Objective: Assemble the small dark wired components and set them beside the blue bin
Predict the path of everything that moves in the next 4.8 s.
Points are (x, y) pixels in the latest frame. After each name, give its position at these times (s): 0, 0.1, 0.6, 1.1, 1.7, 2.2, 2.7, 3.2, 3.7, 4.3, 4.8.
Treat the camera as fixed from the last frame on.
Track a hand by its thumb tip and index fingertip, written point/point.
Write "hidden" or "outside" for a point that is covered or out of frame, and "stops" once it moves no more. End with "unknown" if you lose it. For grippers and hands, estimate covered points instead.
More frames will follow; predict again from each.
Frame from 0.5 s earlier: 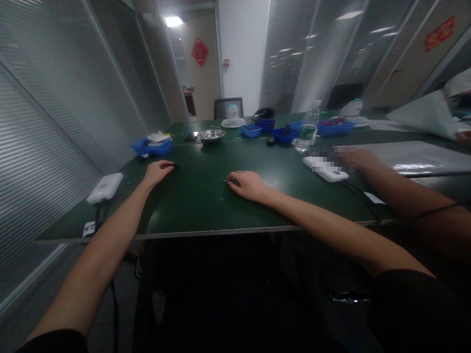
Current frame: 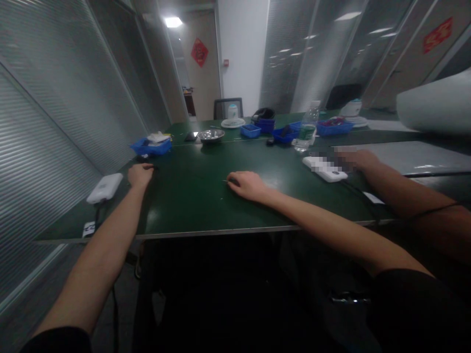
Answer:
small black component: (153, 168) (154, 168) (156, 167) (158, 168) (161, 168) (211, 181) (216, 184) (218, 185) (208, 179) (159, 168) (161, 169)
left hand: (153, 170)/(151, 166) (152, 170)/(152, 166) (155, 170)/(154, 167) (157, 169)/(156, 166) (162, 169)/(161, 165) (208, 184)/(213, 176) (212, 187)/(216, 183) (214, 189)/(220, 182) (206, 181)/(209, 178) (158, 170)/(157, 167) (160, 169)/(159, 168)

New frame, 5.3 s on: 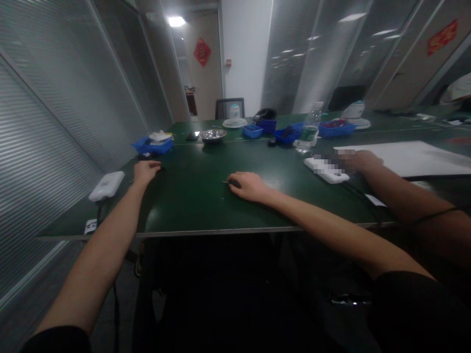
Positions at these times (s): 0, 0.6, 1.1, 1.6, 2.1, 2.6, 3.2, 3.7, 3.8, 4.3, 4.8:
small black component: (161, 169) (161, 168) (161, 169) (162, 169) (163, 169) (164, 169) (216, 182) stops
left hand: (160, 168)/(160, 165) (160, 169)/(161, 166) (162, 169)/(160, 167) (161, 170)/(160, 167) (161, 171)/(160, 168) (167, 170)/(164, 168) (214, 184)/(218, 181) (214, 185)/(219, 182) stops

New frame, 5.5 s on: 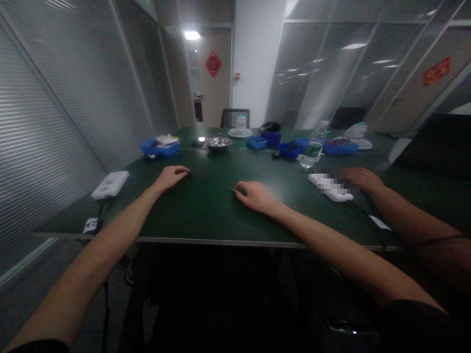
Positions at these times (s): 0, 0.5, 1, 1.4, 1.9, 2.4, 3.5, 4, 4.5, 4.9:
small black component: (189, 174) (172, 170) (171, 169) (172, 170) (171, 171) (171, 171) (222, 191) stops
left hand: (188, 174)/(191, 172) (174, 171)/(173, 171) (170, 171)/(172, 167) (170, 172)/(173, 169) (170, 172)/(173, 169) (169, 172)/(170, 169) (219, 193)/(224, 191) stops
right hand: (236, 193)/(236, 191) (237, 193)/(236, 190) (236, 193)/(236, 191) (237, 193)/(236, 191) (236, 194)/(235, 191) (236, 193)/(235, 192) (233, 197)/(229, 193) (232, 198)/(228, 194) stops

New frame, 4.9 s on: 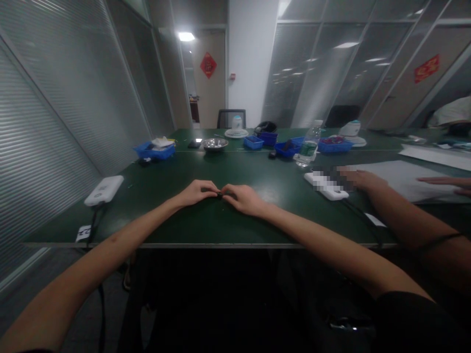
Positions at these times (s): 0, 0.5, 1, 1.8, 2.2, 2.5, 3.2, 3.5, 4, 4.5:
small black component: (219, 194) (220, 195) (189, 177) (164, 174) (163, 174) (163, 174) (215, 189) (217, 192) (229, 199) (229, 198)
small thin screwdriver: (227, 194) (228, 192) (231, 190) (230, 191) (230, 191) (231, 191) (226, 193) (228, 192) (234, 181) (234, 182)
left hand: (216, 196)/(221, 194) (218, 198)/(224, 193) (187, 179)/(190, 176) (161, 175)/(163, 171) (161, 175)/(164, 172) (162, 176)/(165, 173) (212, 191)/(218, 186) (216, 194)/(221, 192) (224, 202)/(233, 200) (223, 203)/(235, 202)
right hand: (225, 199)/(222, 194) (225, 196)/(223, 193) (233, 194)/(230, 191) (233, 195)/(230, 191) (233, 195)/(230, 191) (232, 195)/(230, 191) (229, 199)/(225, 193) (231, 197)/(227, 194) (236, 185)/(233, 183) (236, 186)/(232, 183)

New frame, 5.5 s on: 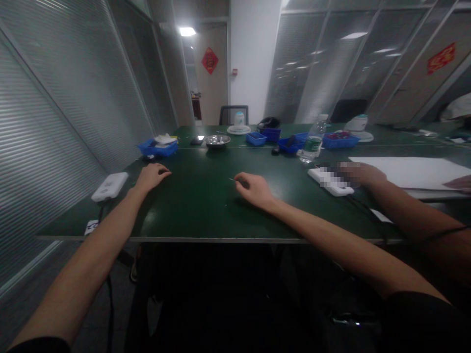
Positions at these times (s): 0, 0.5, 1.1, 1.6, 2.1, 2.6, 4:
left hand: (171, 174)/(169, 174) (160, 162)/(161, 161) (156, 167)/(155, 165) (158, 171)/(158, 170) (159, 172)/(158, 170) stops

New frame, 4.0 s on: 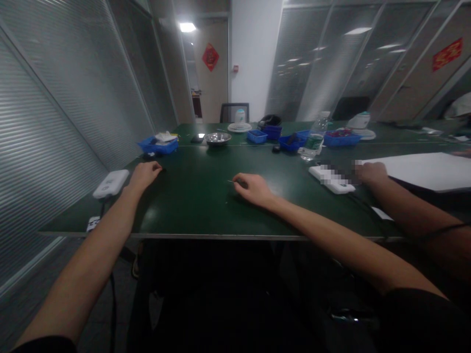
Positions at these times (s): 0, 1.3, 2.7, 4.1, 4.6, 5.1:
small black component: (163, 170) (224, 188) (224, 190) (216, 185) (222, 189) (224, 190)
left hand: (161, 170)/(162, 169) (221, 191)/(225, 188) (222, 192)/(228, 190) (214, 186)/(217, 183) (219, 190)/(222, 188) (220, 193)/(226, 188)
right hand: (236, 185)/(234, 183) (233, 192)/(230, 189) (235, 188)/(234, 186) (233, 192)/(230, 188) stops

